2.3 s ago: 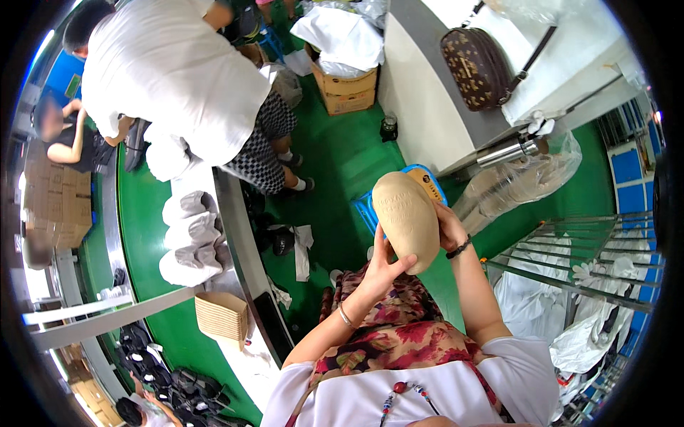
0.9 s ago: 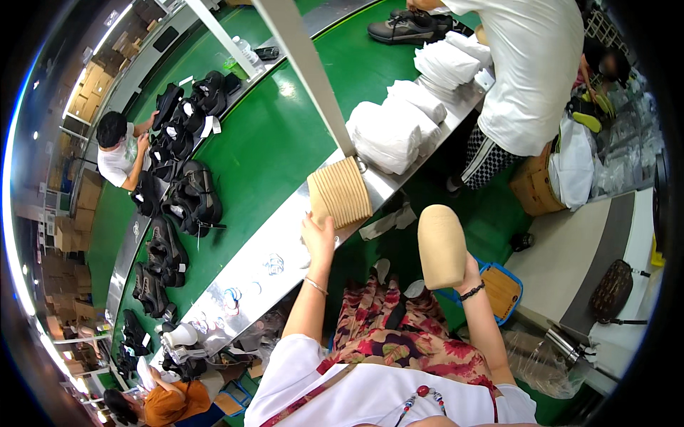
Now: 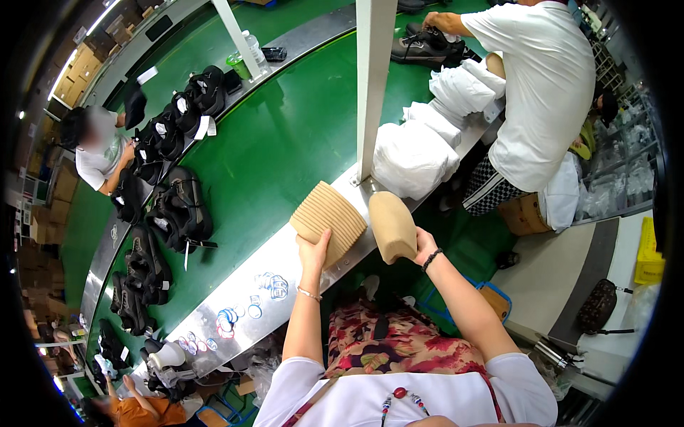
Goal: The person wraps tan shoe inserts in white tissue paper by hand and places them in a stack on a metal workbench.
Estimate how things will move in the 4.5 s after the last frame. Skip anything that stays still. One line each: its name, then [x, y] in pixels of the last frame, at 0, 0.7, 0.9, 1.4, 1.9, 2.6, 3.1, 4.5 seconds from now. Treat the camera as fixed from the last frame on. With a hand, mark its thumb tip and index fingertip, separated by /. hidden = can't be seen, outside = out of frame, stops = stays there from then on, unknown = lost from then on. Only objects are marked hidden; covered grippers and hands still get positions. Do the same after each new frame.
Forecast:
smooth tan shoe insert bundle: [392, 226] [397, 232] [388, 233] [396, 219] [377, 210] [387, 201] stops
ridged stack of tan shoe inserts: [327, 221] [331, 224] [331, 224] [326, 221] [321, 218] [324, 232] [325, 245] [319, 222]
tan shoe insert: hidden hidden hidden hidden hidden hidden [339, 189] [374, 256]
left hand: [330, 230]/[305, 231] [387, 225]/[387, 219] [379, 228]/[377, 221] [323, 245]/[292, 248] [340, 235]/[292, 236] [328, 260]/[295, 252] [329, 266]/[311, 258] [366, 235]/[346, 212]
right hand: [408, 225]/[397, 224] [422, 213]/[410, 221] [424, 216]/[413, 228] [422, 211]/[416, 216] [400, 199]/[398, 206] [360, 213]/[360, 204] [338, 195]/[343, 198] [367, 237]/[369, 240]

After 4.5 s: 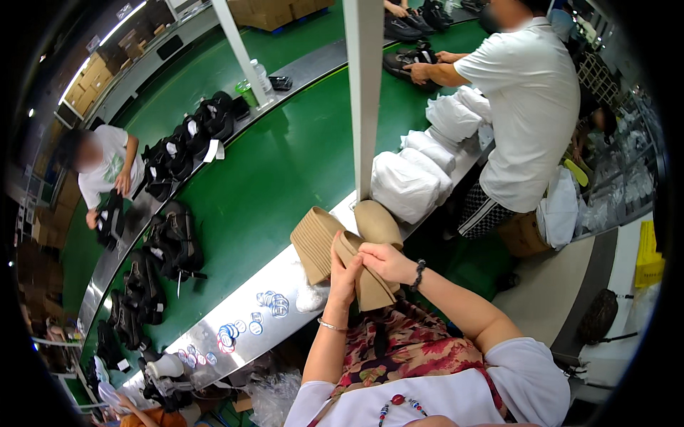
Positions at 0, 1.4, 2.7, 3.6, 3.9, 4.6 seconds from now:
tan shoe insert: [367, 275] [469, 251] [452, 266] [451, 258] [456, 252] [421, 302]
stack of white tissue paper: hidden hidden hidden hidden [514, 166] [464, 287]
left hand: [360, 256]/[342, 235] [331, 203]/[320, 203] [445, 264]/[442, 263] [442, 257]/[438, 255] [448, 247]/[443, 250] [416, 288]/[424, 294]
right hand: [359, 258]/[362, 261] [488, 245]/[481, 251] [499, 171]/[499, 171] [492, 181]/[493, 183] [505, 168]/[506, 170] [485, 289]/[481, 291]

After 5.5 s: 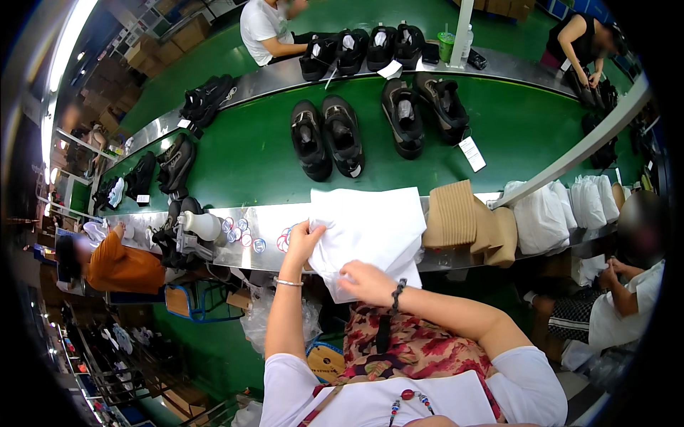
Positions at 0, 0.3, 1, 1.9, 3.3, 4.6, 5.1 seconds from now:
tan shoe insert: hidden hidden [300, 235] [337, 198] [343, 204] [403, 192] [418, 223]
white tissue paper sheet: hidden [354, 244] [350, 237] [361, 205] [350, 223] [401, 204] [415, 229]
left hand: [325, 228]/[324, 227] [329, 228]/[328, 231] [321, 224]/[312, 232] [329, 213]/[327, 200] [328, 203]/[343, 196] [381, 201]/[391, 194] [387, 215]/[419, 218]
right hand: [342, 282]/[346, 276] [336, 227]/[341, 225] [367, 219]/[367, 221] [373, 217]/[376, 221] [349, 232]/[376, 174] [428, 220]/[427, 205] [440, 246]/[433, 238]

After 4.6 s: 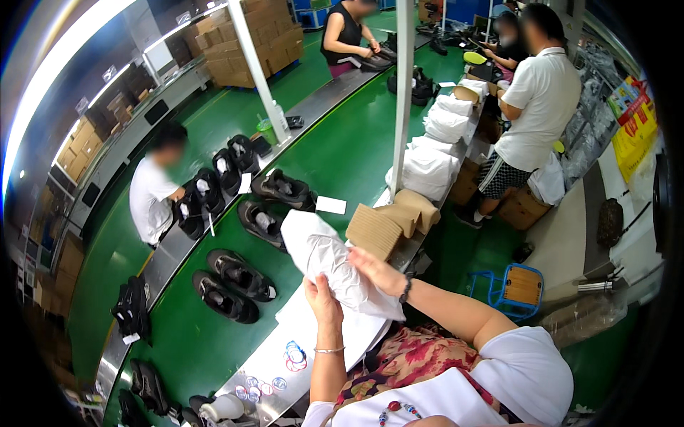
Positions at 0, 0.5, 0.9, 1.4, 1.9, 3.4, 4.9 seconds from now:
tan shoe insert: [326, 256] [354, 264] [377, 266] [432, 222] [433, 192] [461, 119] hidden
white tissue paper sheet: [332, 264] [356, 269] [379, 268] [432, 222] [433, 192] [461, 119] hidden
left hand: [320, 274]/[321, 265] [331, 278]/[351, 261] [372, 272]/[378, 258] [434, 230]/[432, 217] [442, 203]/[441, 195] [439, 107]/[441, 115] [396, 240]/[390, 238]
right hand: [356, 255]/[347, 249] [379, 260]/[371, 261] [422, 269]/[404, 250] [467, 236]/[472, 222] [472, 211]/[469, 209] [470, 126]/[477, 116] [426, 223]/[422, 216]

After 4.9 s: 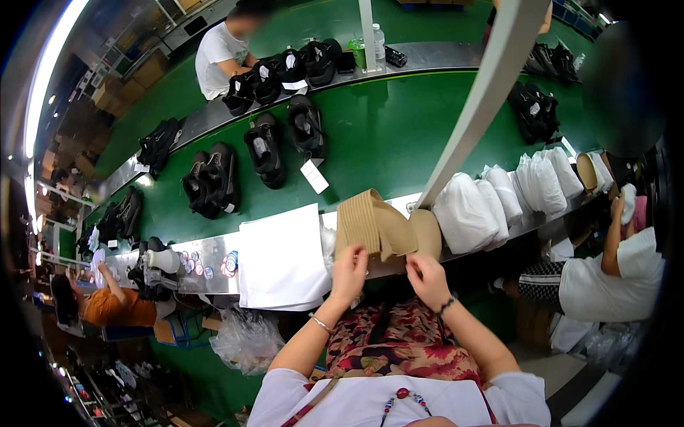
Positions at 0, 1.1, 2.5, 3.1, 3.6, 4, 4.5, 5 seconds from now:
tan shoe insert: [395, 232] [240, 284] [262, 256] [239, 258] [239, 244] [244, 244] [216, 227] [222, 240]
white tissue paper sheet: hidden [283, 258] [254, 255] [237, 266] [242, 261] [245, 263] [209, 246] [224, 258]
left hand: [370, 254]/[369, 246] [225, 293]/[230, 283] [260, 263]/[267, 264] [241, 272]/[247, 261] [238, 261]/[250, 250] [245, 259]/[255, 252] [212, 264]/[207, 242] [211, 251]/[217, 238]
right hand: [411, 267]/[415, 257] [288, 268]/[288, 259] [264, 265]/[267, 255] [234, 267]/[237, 252] [229, 258]/[247, 214] [224, 258]/[237, 208] [215, 233]/[209, 193] [216, 237]/[217, 222]

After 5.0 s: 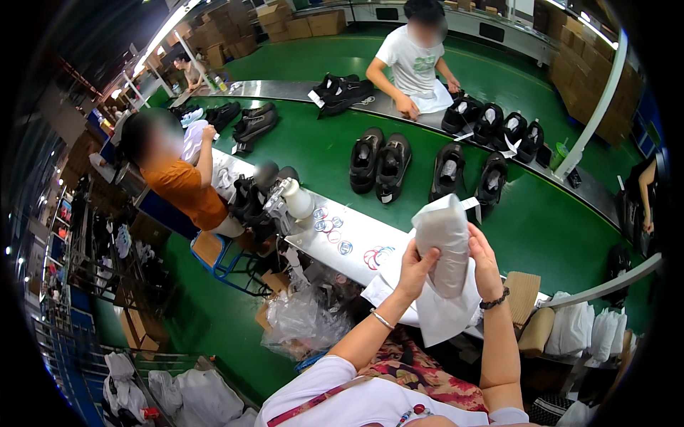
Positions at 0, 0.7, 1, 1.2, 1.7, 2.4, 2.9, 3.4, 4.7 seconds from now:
tan shoe insert: [445, 243] [437, 241] [457, 252] [462, 245] [506, 265] [557, 329] [568, 346] [584, 352] [603, 338]
white tissue paper sheet: [445, 262] [437, 255] [458, 258] [462, 247] [506, 265] [557, 329] [568, 346] [584, 352] [603, 338]
left hand: [437, 248]/[434, 237] [416, 233]/[441, 230] [446, 240]/[461, 239] [456, 233]/[469, 236] [499, 251]/[515, 254] [555, 315]/[564, 315] [570, 343]/[572, 340] [584, 352]/[583, 350] [613, 315]/[608, 310]
right hand: [469, 243]/[463, 227] [464, 243]/[456, 238] [485, 245]/[479, 240] [480, 279]/[503, 247] [518, 301]/[528, 298] [550, 362]/[553, 358] [559, 376]/[560, 371] [578, 387]/[584, 377] [599, 348]/[607, 350]

